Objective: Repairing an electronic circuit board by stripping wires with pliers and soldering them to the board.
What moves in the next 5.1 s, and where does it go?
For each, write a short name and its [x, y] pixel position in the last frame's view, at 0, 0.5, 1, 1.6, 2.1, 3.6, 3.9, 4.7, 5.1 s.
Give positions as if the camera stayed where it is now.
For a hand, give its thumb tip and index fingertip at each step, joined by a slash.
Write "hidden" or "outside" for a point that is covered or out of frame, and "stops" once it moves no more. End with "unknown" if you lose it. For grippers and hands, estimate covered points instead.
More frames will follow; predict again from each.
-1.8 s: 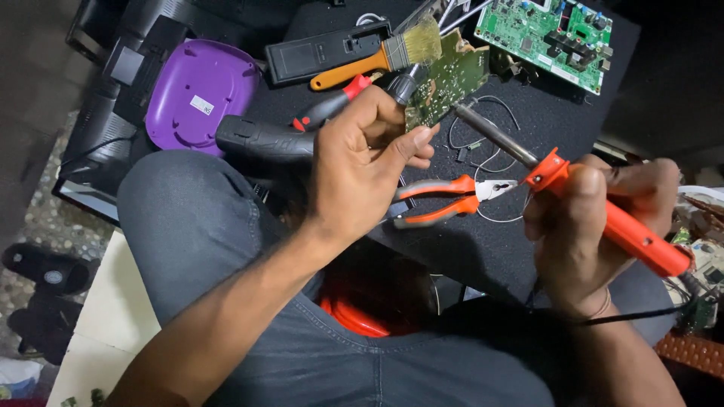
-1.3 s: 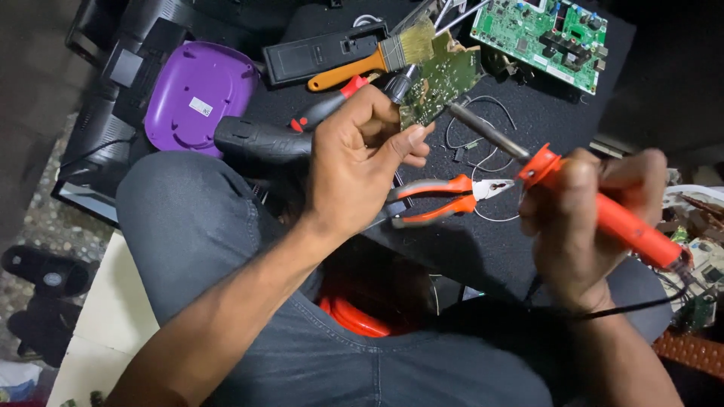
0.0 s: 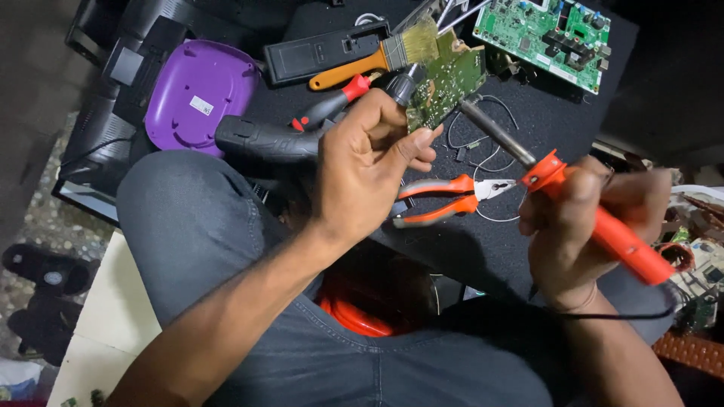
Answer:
orange-handled soldering iron: [562, 189] [575, 177] [554, 192] [532, 191] [518, 185] [538, 193] [547, 185] [543, 186] [553, 182]
small broken green and brown circuit board: [448, 81] [443, 79] [433, 70] [433, 76] [431, 82] [443, 87] [433, 77] [436, 77] [438, 82]
left hand: [428, 131]/[406, 140] [426, 130]/[404, 137] [417, 119]/[389, 127] [421, 127]/[399, 137] [421, 130]/[401, 140] [420, 132]/[402, 141] [420, 126]/[397, 133] [419, 126]/[398, 131] [425, 132]/[403, 138]
right hand: [581, 174]/[596, 198] [598, 158]/[607, 178] [574, 182]/[592, 196] [536, 184]/[552, 208] [522, 178]/[544, 198] [544, 188]/[561, 209] [555, 175]/[579, 188] [548, 178]/[576, 190] [568, 164]/[587, 184]

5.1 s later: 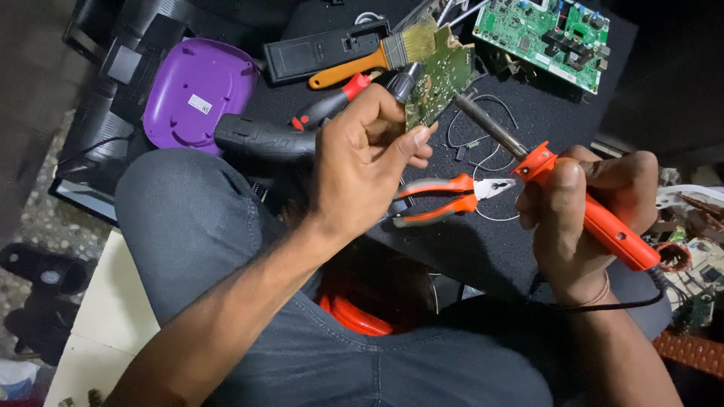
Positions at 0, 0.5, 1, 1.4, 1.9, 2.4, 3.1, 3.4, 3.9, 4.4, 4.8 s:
orange-handled soldering iron: [554, 181] [545, 182] [539, 189] [541, 191] [553, 180] [540, 185] [569, 179] [557, 188] [533, 196] [536, 189] [549, 185]
small broken green and brown circuit board: [440, 80] [436, 77] [437, 74] [438, 74] [440, 80] [432, 75] [449, 81] [428, 71] [435, 73] stops
right hand: [569, 163]/[588, 183] [554, 166]/[576, 186] [547, 179]/[573, 194] [551, 183]/[577, 196] [575, 159]/[590, 180] [553, 173]/[576, 191] [588, 160]/[597, 185] [576, 176]/[590, 192] [543, 185]/[566, 199] [552, 173]/[569, 194] [564, 169]/[582, 188]

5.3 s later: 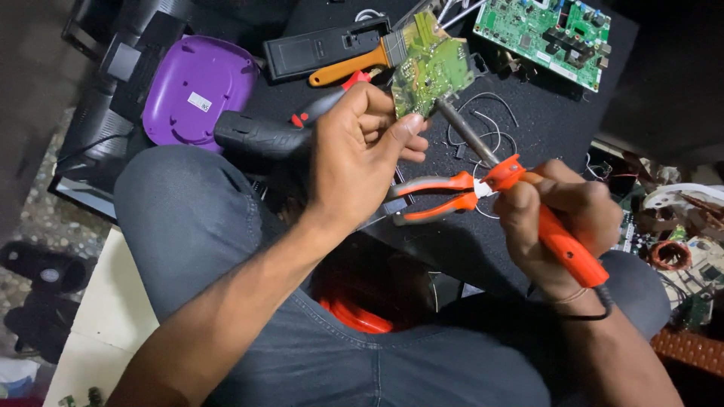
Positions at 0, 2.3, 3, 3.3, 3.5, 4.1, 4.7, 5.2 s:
orange-handled soldering iron: [520, 189] outside hidden hidden hidden hidden hidden hidden
small broken green and brown circuit board: [432, 69] [456, 112] [491, 184] [528, 205] [528, 215] [500, 209] [501, 212] [506, 217]
left hand: [419, 121]/[400, 123] [414, 151]/[405, 147] [432, 186]/[450, 184] [477, 215]/[489, 193] [488, 205]/[500, 202] [438, 204]/[473, 196] [492, 183]/[488, 180] [494, 190]/[489, 187]
right hand: [522, 181]/[551, 210] [718, 221]/outside [509, 214]/[506, 209] [538, 239]/[541, 230] [624, 203]/[599, 195] [507, 213]/[484, 220] [486, 215]/[498, 232] [489, 215]/[486, 231]

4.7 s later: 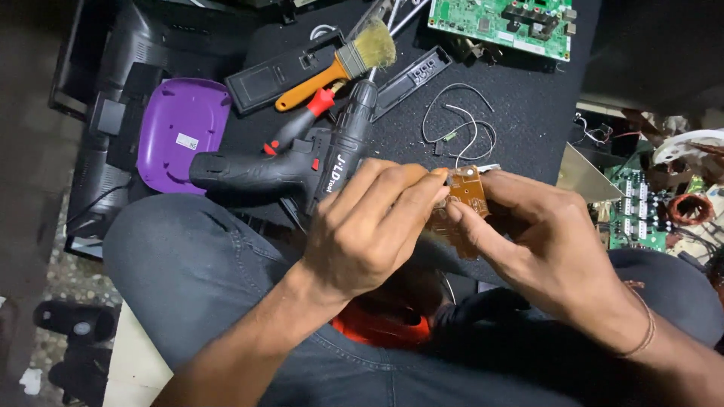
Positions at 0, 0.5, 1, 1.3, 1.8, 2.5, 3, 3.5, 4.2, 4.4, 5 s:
small broken green and brown circuit board: [462, 206] [468, 210] [473, 190] [519, 139] [541, 126] [522, 117] [495, 122] [489, 119] [480, 122] [484, 120] [498, 110]
orange and grey pliers: [451, 181] [451, 181] [451, 181] [451, 181] [446, 192] [460, 194] [449, 195] [447, 195] [435, 194] [441, 193] [444, 187]
left hand: [438, 180]/[437, 176] [443, 187]/[440, 183] [451, 167]/[449, 162] [429, 172]/[419, 151] [432, 214]/[415, 191] [459, 231]/[473, 203] [449, 227]/[462, 212] [449, 223]/[442, 230] [443, 226]/[441, 230] [439, 222]/[457, 211] [447, 217]/[450, 209]
right hand: [451, 209]/[469, 225] [454, 210]/[456, 226] [463, 195]/[465, 209] [521, 156]/[522, 138] [545, 144]/[544, 140] [530, 136]/[534, 114] [516, 140]/[511, 127] [515, 140]/[501, 143] [511, 136]/[499, 123] [512, 128]/[506, 113] [538, 114]/[522, 111]

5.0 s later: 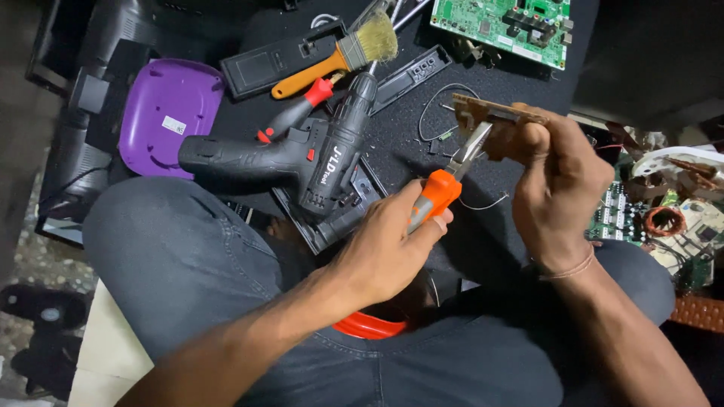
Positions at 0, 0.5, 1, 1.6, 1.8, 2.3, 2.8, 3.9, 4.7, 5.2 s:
small broken green and brown circuit board: [496, 116] [480, 112] [469, 117] [463, 122] [464, 124] [460, 121] [450, 125] [469, 122] [469, 121] [480, 120]
orange and grey pliers: [441, 189] [438, 190] [434, 191] [428, 194] [429, 195] [422, 188] [415, 190] [413, 188] [418, 188] [425, 185]
left hand: [441, 219]/[443, 212] [434, 223]/[423, 226] [428, 225]/[448, 204] [418, 220]/[431, 216] [417, 222]/[430, 215] [413, 215]/[432, 208] [402, 214]/[406, 210] [399, 218]/[420, 215] [405, 210]/[422, 207] [409, 209]/[430, 194]
right hand: [534, 123]/[518, 119] [508, 130]/[504, 110] [496, 136]/[488, 119] [492, 137]/[478, 133] [491, 135]/[480, 140] [488, 136]/[475, 125] [467, 140]/[455, 131] [498, 126]/[491, 104] [497, 130]/[482, 110] [509, 121]/[498, 99]

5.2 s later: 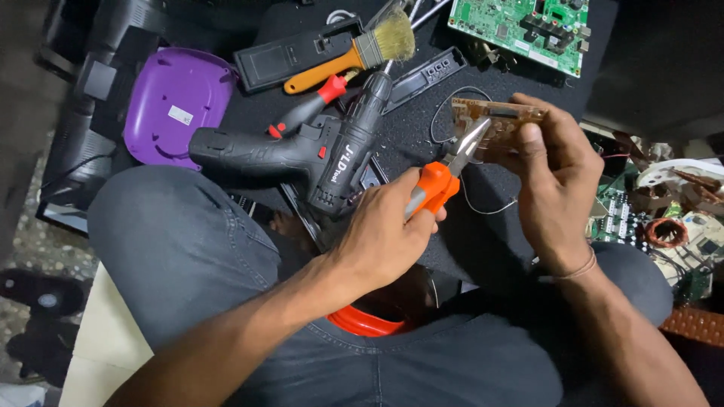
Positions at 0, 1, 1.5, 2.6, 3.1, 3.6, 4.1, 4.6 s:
small broken green and brown circuit board: [498, 122] [518, 125] [497, 156] [492, 177] [486, 169] [482, 167] [472, 150] [454, 135]
orange and grey pliers: [437, 185] [408, 157] [432, 192] hidden hidden [397, 228] stops
left hand: [420, 209]/[442, 195] [399, 193]/[410, 145] [405, 215]/[424, 162] [474, 214]/[450, 219] [464, 211]/[457, 207] [456, 203]/[450, 194] [448, 189]/[445, 180] [436, 166]/[432, 164]
right hand: [528, 125]/[517, 102] [533, 130]/[539, 111] [521, 173]/[518, 177] [540, 181]/[575, 169] [506, 195]/[544, 164] [507, 191]/[536, 168] [485, 179]/[504, 153] [487, 158]/[483, 129]

